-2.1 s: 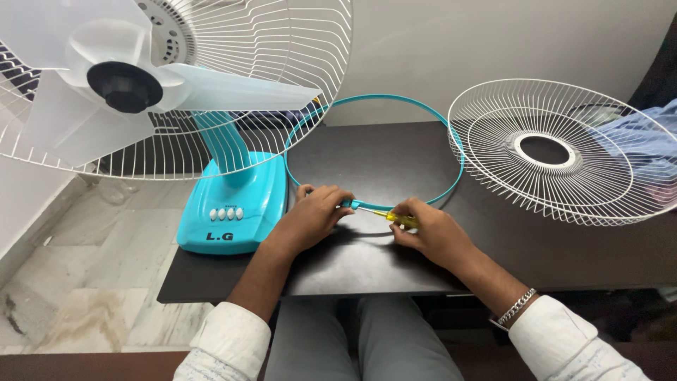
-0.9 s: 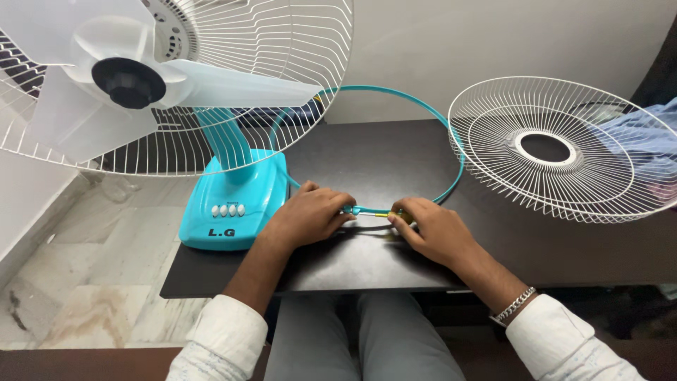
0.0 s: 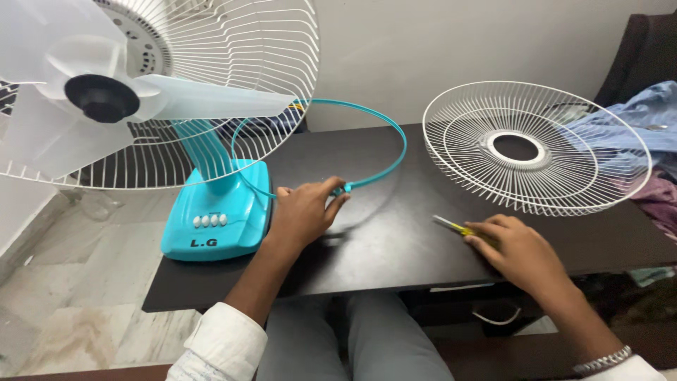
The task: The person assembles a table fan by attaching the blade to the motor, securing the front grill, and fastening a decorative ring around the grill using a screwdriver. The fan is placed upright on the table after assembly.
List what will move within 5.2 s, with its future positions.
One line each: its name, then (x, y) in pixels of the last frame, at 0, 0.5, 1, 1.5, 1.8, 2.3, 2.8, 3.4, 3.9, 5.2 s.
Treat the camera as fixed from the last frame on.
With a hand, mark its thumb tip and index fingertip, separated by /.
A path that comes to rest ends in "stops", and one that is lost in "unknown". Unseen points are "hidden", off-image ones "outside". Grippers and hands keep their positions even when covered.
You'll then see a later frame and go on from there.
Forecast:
teal plastic ring: (318, 148) (329, 123) (332, 117) (334, 119) (341, 128) (389, 158) (399, 192) (389, 182) (380, 169) (394, 174)
white wire front grill: (524, 148) (524, 148) (515, 144) (424, 153) (390, 176) (385, 185) (386, 183) (392, 182) (391, 179) (387, 183)
yellow screwdriver: (470, 233) (576, 242) (556, 222) stops
left hand: (348, 196)/(341, 186) (375, 172)/(366, 162) (376, 167)/(366, 157) (374, 172)/(365, 159) (376, 188)/(368, 173) (409, 238)/(408, 219) (312, 181)/(287, 156) (300, 176)/(279, 180) (280, 171)/(262, 157) (275, 170)/(269, 163)
right hand: (471, 242)/(471, 228) (558, 246)/(569, 228) (550, 208)/(533, 193) (441, 227)/(426, 213) (400, 269)/(387, 249) (507, 160)/(530, 151) (503, 169)/(502, 173) (487, 157)/(485, 156) (485, 155)/(481, 150) (505, 150)/(499, 145)

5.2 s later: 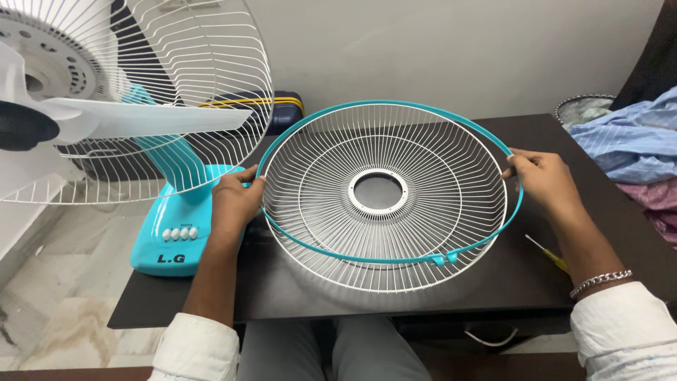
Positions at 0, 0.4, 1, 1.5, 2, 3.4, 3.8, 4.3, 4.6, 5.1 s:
teal plastic ring: (389, 182) (391, 182) (390, 182) (388, 181) (389, 182) (387, 193) (385, 195) (381, 194) stops
left hand: (262, 177)/(258, 169) (264, 179)/(257, 169) (263, 180)/(256, 169) (263, 177)/(258, 167) (264, 179)/(258, 168) (270, 199)/(260, 178) (271, 199)/(261, 183) (284, 257)/(289, 239) (283, 256)/(287, 242) (291, 258)/(299, 251)
right hand: (512, 157)/(506, 151) (516, 160)/(509, 151) (516, 161)/(510, 153) (513, 160)/(505, 151) (514, 160)/(506, 151) (442, 307)/(424, 255) (428, 297)/(424, 282) (433, 288)/(427, 275) stops

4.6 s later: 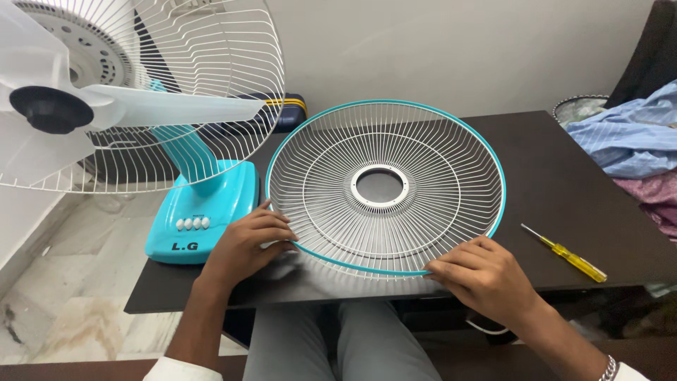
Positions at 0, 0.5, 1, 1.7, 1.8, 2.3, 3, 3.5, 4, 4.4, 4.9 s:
left hand: (290, 250)/(294, 236) (298, 252)/(307, 245) (327, 274)/(328, 257) (326, 265)/(330, 256) (326, 267)/(335, 257) (351, 270)/(349, 260) (314, 266)/(311, 250) (290, 233)/(278, 211) (277, 181)/(264, 174) (273, 183)/(265, 174) (272, 172)/(257, 162)
right hand: (435, 278)/(430, 267) (435, 274)/(430, 263) (433, 268)/(430, 261) (433, 268)/(433, 264) (433, 268)/(432, 265) (431, 270)/(431, 263) (453, 264)/(449, 249) (449, 265)/(446, 245) (501, 166)/(504, 166) (494, 171)/(501, 162) (499, 161)/(505, 168)

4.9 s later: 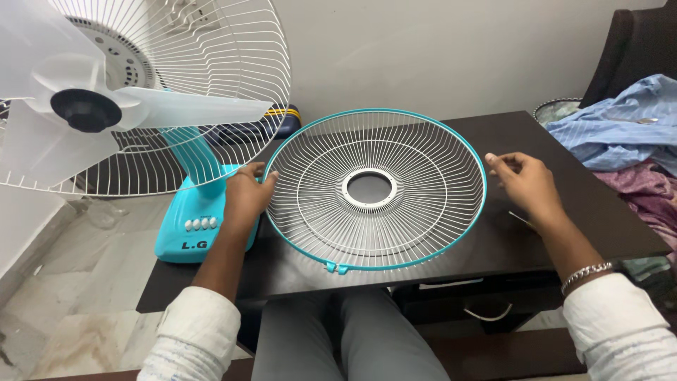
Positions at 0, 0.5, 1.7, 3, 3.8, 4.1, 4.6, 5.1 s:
teal plastic ring: (376, 188) (386, 188) (380, 186) (386, 199) (382, 202) (380, 200) stops
left hand: (276, 173)/(261, 164) (347, 283)/(348, 254) (291, 253)/(301, 235) (296, 263)/(301, 255) (305, 279)/(309, 269) (291, 267)/(297, 257) (299, 268)/(303, 260) (310, 272)/(317, 262)
right hand: (489, 157)/(496, 164) (476, 152)/(494, 144) (429, 268)/(424, 249) (334, 289)/(332, 269) (337, 292)/(340, 279) (348, 292)/(353, 276) (341, 290)/(345, 277) (346, 290)/(345, 272)

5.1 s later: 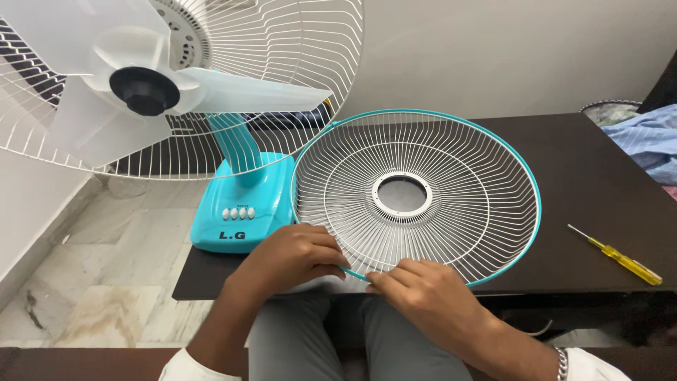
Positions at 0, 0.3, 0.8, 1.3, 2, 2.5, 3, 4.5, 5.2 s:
teal plastic ring: (416, 198) (414, 200) (415, 201) (417, 202) (418, 198) (410, 192) (405, 188) (420, 187) (420, 187)
white wire front grill: (408, 197) (408, 199) (409, 199) (409, 198) (411, 195) (405, 192) (403, 187) (419, 187) (419, 187)
left hand: (339, 274)/(346, 264) (323, 268)/(330, 259) (321, 265)/(328, 255) (326, 269)/(331, 261) (336, 275)/(342, 264) (331, 267)/(335, 254) (324, 256)/(328, 246) (355, 267)/(360, 257) (359, 271)/(365, 255)
right hand: (377, 296)/(376, 276) (382, 298)/(385, 282) (389, 300)/(390, 282) (396, 303)/(393, 281) (389, 296)/(390, 282) (378, 288)/(381, 271) (384, 280)/(391, 265) (420, 284)/(412, 267) (419, 280)/(414, 268)

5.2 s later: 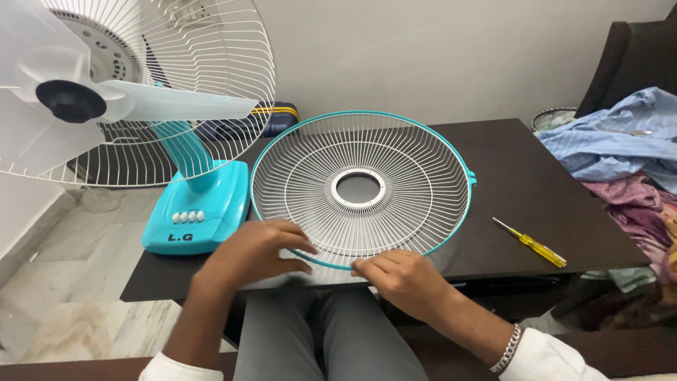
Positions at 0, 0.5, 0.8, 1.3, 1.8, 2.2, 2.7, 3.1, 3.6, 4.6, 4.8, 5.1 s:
teal plastic ring: (361, 189) (359, 189) (361, 193) (367, 203) (391, 203) (423, 208) (431, 203) (447, 211) (462, 213) (318, 190) (293, 177) (233, 134)
white wire front grill: (360, 189) (358, 189) (359, 193) (365, 201) (383, 202) (411, 208) (416, 202) (429, 213) (444, 218) (328, 223) (304, 210) (252, 171)
teal table fan with white blades: (149, 129) (149, 129) (149, 129) (149, 129) (162, 131) (171, 137) (186, 129) (225, 120) (208, 122) stops
left hand: (305, 269)/(311, 254) (308, 275)/(316, 260) (294, 266)/(302, 259) (277, 263)/(286, 249) (205, 230)/(180, 201) (212, 224)/(200, 200) (225, 218)/(214, 200) (249, 214)/(238, 196) (308, 296)/(313, 242) (11, 246)/(63, 244) outside/(2, 238) outside
right hand: (361, 276)/(357, 264) (373, 281)/(369, 265) (387, 284)/(376, 262) (413, 300)/(403, 258) (461, 280)/(456, 254) (501, 280)/(502, 256) (505, 278)/(508, 256) (525, 283)/(531, 251) (548, 280)/(555, 255) (522, 193)/(482, 167) (484, 187)/(456, 167) (444, 128)/(420, 111)

